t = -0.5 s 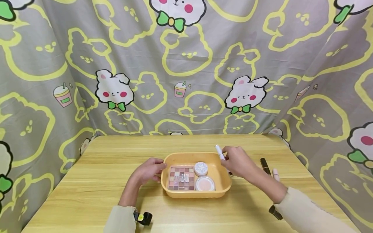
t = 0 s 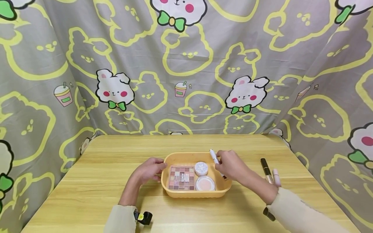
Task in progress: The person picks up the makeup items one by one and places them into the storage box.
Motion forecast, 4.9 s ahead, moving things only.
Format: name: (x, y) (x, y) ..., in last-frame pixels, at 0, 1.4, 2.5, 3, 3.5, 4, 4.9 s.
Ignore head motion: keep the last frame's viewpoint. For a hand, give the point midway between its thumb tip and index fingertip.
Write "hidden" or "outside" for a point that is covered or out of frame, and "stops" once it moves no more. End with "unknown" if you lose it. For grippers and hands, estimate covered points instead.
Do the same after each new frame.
white makeup tube with brown end: (218, 164) (213, 172) (214, 174) stops
right hand: (216, 162) (214, 174) (215, 175) (215, 176) (214, 175) (213, 170) (219, 158)

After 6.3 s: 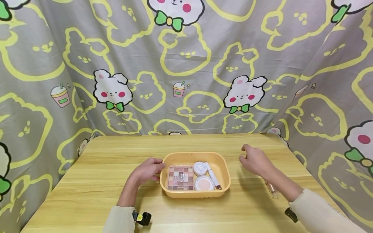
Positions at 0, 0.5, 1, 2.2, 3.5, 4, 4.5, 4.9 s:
right hand: (243, 154) (251, 156) (260, 159) (278, 171) (278, 175) stops

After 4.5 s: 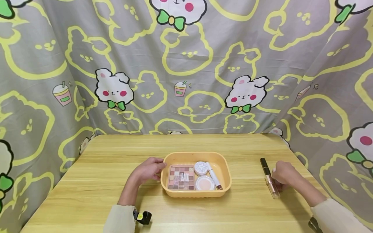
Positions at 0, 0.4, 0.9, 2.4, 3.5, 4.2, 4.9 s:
pink lip gloss tube: (277, 181) (277, 181) (277, 181) hidden (268, 170) (262, 167) (257, 165)

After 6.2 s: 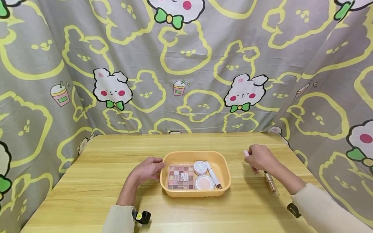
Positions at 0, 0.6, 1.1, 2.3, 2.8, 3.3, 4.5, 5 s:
pink lip gloss tube: (251, 162) (245, 161) (239, 160) (230, 160) (227, 160) (224, 160) (216, 165) (215, 167)
right hand: (250, 160) (244, 157) (238, 156) (227, 155) (225, 156) (222, 156) (215, 162) (214, 165)

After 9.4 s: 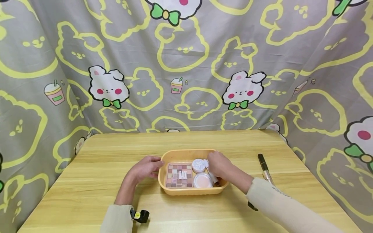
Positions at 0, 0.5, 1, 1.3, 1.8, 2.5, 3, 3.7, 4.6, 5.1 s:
right hand: (212, 168) (212, 167) (211, 160) (213, 155) (221, 150) (232, 148) (242, 148) (255, 153) (266, 157) (267, 159)

